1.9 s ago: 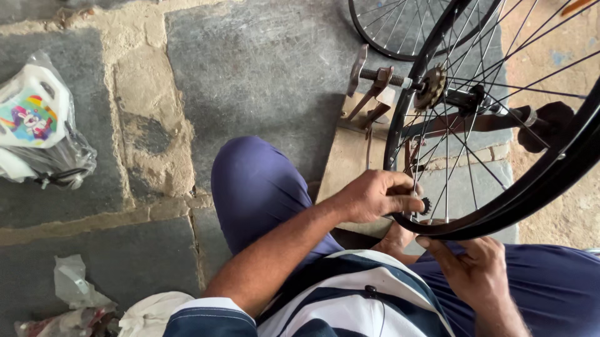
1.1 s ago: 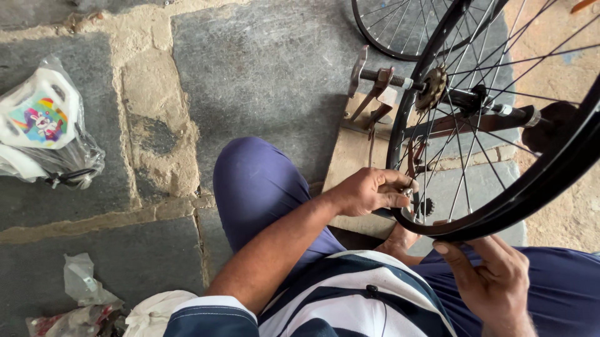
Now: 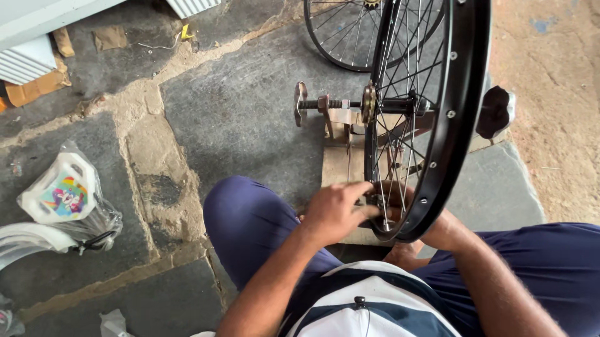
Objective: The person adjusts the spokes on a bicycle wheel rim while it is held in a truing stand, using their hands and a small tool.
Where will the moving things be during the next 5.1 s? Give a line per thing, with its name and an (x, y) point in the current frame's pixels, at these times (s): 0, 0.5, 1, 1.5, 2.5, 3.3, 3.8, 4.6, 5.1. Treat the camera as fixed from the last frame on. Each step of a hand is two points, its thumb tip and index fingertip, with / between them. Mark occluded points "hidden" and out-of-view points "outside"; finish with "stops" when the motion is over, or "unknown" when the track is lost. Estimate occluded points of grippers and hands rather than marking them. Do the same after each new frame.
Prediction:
black spoked bicycle wheel with sprocket: (412, 106) (411, 103) (410, 104) (406, 101) (369, 98) (375, 98) (376, 99) (381, 98) (392, 101)
small round metal spoke wrench: (377, 199) (392, 206) (406, 213) (420, 219) hidden hidden hidden hidden (411, 169)
left hand: (385, 212)/(375, 186) (383, 237)/(381, 217) (379, 243)/(374, 220) (387, 251)/(375, 223) (372, 240)/(369, 232) (354, 201)/(350, 188) (352, 212)/(350, 201) (383, 240)/(367, 226) (350, 177)/(349, 166)
right hand: (390, 218)/(381, 192) (435, 210)/(427, 205) (406, 214)/(404, 221) (424, 197)/(412, 197) (399, 157)/(391, 145) (391, 184)/(388, 200) (389, 209)/(391, 198) (397, 160)/(394, 146) (418, 167)/(415, 152)

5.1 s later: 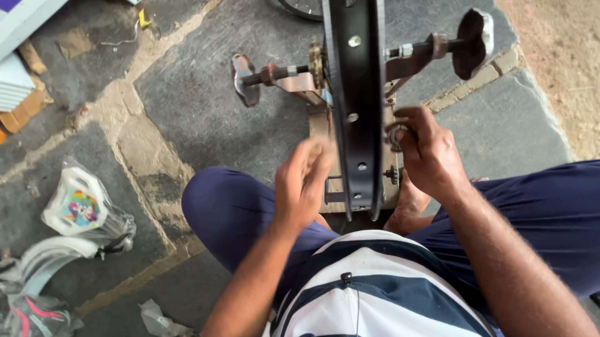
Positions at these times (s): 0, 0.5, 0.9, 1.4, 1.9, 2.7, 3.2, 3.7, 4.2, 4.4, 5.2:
black spoked bicycle wheel with sprocket: (356, 67) (389, 64) (396, 58) (402, 50) (396, 55) (391, 55) (382, 58) (385, 52) (387, 49) (398, 43) (362, 63)
small round metal spoke wrench: (398, 137) (389, 167) (396, 171) (410, 178) (398, 172) (393, 161) (403, 158) (393, 167) (385, 166) (401, 160) (358, 146)
left hand: (324, 160)/(326, 147) (375, 150)/(378, 145) (383, 150)/(384, 145) (401, 165)/(391, 159) (400, 177)/(389, 164) (373, 153)/(373, 151) (382, 153)/(379, 147) (382, 148)/(379, 141) (380, 178)/(389, 163) (410, 165)/(387, 146) (364, 149)/(363, 136)
right hand: (405, 133)/(400, 118) (396, 168)/(394, 152) (404, 170)/(399, 153) (405, 203)/(412, 183) (400, 205)/(403, 192) (405, 170)/(398, 153) (405, 161)/(409, 141) (400, 175)/(405, 156) (412, 175)/(406, 164) (404, 203)/(407, 186) (438, 192)/(447, 188)

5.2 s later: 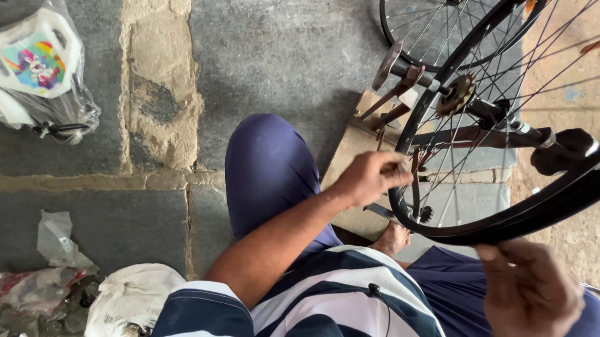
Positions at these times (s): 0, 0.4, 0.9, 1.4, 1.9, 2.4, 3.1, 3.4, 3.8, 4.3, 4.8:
black spoked bicycle wheel with sprocket: (486, 110) (486, 111) (488, 110) (485, 113) (487, 111) (489, 112) (481, 115) (472, 112) (467, 110) (520, 104) (476, 112)
small round metal spoke wrench: (401, 170) (405, 179) (411, 195) (414, 199) (446, 195) (413, 200) (403, 194) (419, 206) (398, 192) hidden hidden
left hand: (411, 176)/(407, 165) (414, 191)/(413, 178) (417, 211)/(413, 189) (432, 213)/(410, 191) (424, 178)/(422, 173) (425, 183)/(424, 173) (417, 204)/(411, 187) (416, 201)/(430, 199) (411, 194)/(399, 184) (465, 229)/(464, 205) (396, 233)/(404, 210)
right hand: (489, 244)/(495, 244) (500, 247)/(508, 248) (484, 241)/(485, 242) (435, 212)/(423, 194) (444, 201)/(448, 186) (416, 206)/(415, 188) (416, 214)/(418, 200) (412, 231)/(415, 225) (410, 211)/(409, 191) (410, 205)/(411, 196) (422, 219)/(422, 214)

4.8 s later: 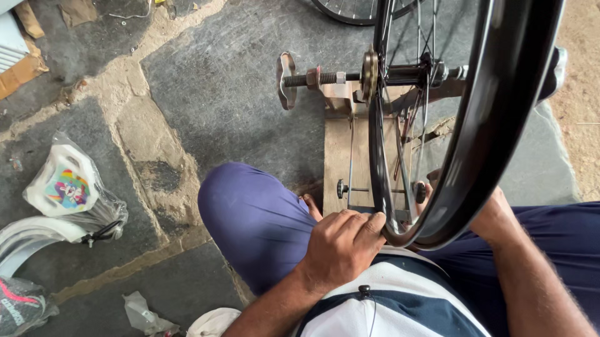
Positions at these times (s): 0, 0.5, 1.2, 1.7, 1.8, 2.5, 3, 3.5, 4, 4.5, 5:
black spoked bicycle wheel with sprocket: (424, 75) (425, 79) (427, 79) (423, 80) (426, 80) (426, 79) (439, 77) (440, 74) (441, 74) stops
small round metal spoke wrench: hidden hidden (438, 191) (435, 191) (436, 191) (439, 178) (413, 186) (415, 187) (416, 188) (416, 187) (410, 189)
left hand: (386, 236)/(381, 214) (386, 241)/(384, 216) (382, 244)/(378, 219) (404, 269)/(388, 235) (401, 259)/(389, 231) (366, 181)/(370, 170) (407, 179)/(398, 143) (409, 178)/(401, 144) (410, 178)/(404, 148) (410, 179)/(405, 147) (409, 173)/(394, 131)
right hand: (433, 195)/(435, 188) (418, 194)/(412, 196) (441, 174)/(425, 185) (435, 182)/(436, 178) (438, 177)/(437, 179) (445, 177)/(445, 167) (424, 180)/(418, 172) (424, 189)/(420, 174) (423, 192)/(415, 175) (423, 191)/(419, 177) (418, 193)/(425, 187)

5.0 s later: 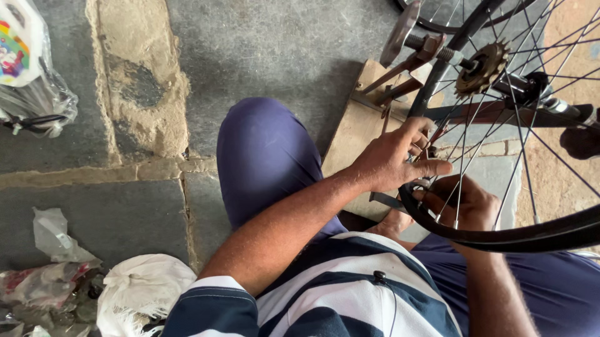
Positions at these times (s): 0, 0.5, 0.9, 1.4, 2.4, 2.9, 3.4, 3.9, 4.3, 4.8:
black spoked bicycle wheel with sprocket: (517, 87) (513, 84) (513, 81) (506, 83) (520, 86) (513, 83) (510, 77) (494, 83) (499, 78) (490, 82)
small round metal spoke wrench: (420, 187) (422, 180) (424, 179) (419, 174) (432, 187) (427, 187) (431, 186) (416, 185) (434, 193) (399, 172)
left hand: (445, 168)/(429, 129) (433, 161)/(430, 150) (429, 190)/(431, 177) (435, 189)/(419, 160) (446, 178)/(437, 170) (445, 177)/(438, 167) (437, 178)/(428, 166) (429, 197)/(421, 176) (435, 198)/(448, 183) (424, 174)/(413, 158)
right hand: (426, 192)/(435, 189) (434, 175)/(429, 165) (437, 202)/(436, 184) (419, 217)/(423, 203) (438, 192)/(442, 174) (438, 193)/(438, 177) (436, 206)/(447, 190) (419, 220)/(428, 217) (430, 226)/(432, 211) (401, 186)/(396, 165)

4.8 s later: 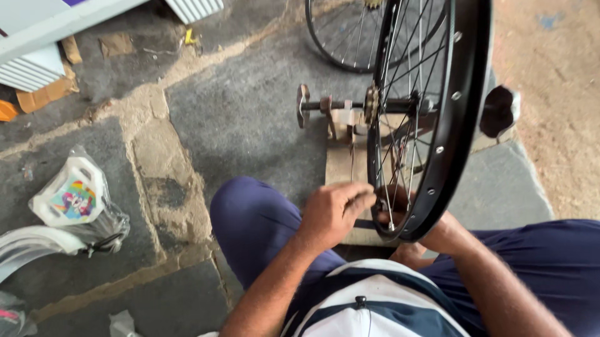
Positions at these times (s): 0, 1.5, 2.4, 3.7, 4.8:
black spoked bicycle wheel with sprocket: (412, 106) (411, 101) (427, 108) (430, 105) (436, 97)
small round metal spoke wrench: (380, 199) (429, 189) (404, 209) (414, 205) (415, 207)
left hand: (379, 200)/(373, 187) (393, 252)/(383, 226) (407, 195)/(401, 170) (402, 187)/(402, 180) (418, 208)/(406, 193)
right hand: (385, 211)/(377, 194) (424, 194)/(432, 177) (411, 217)/(410, 200) (424, 206)/(420, 192) (419, 238)/(425, 219)

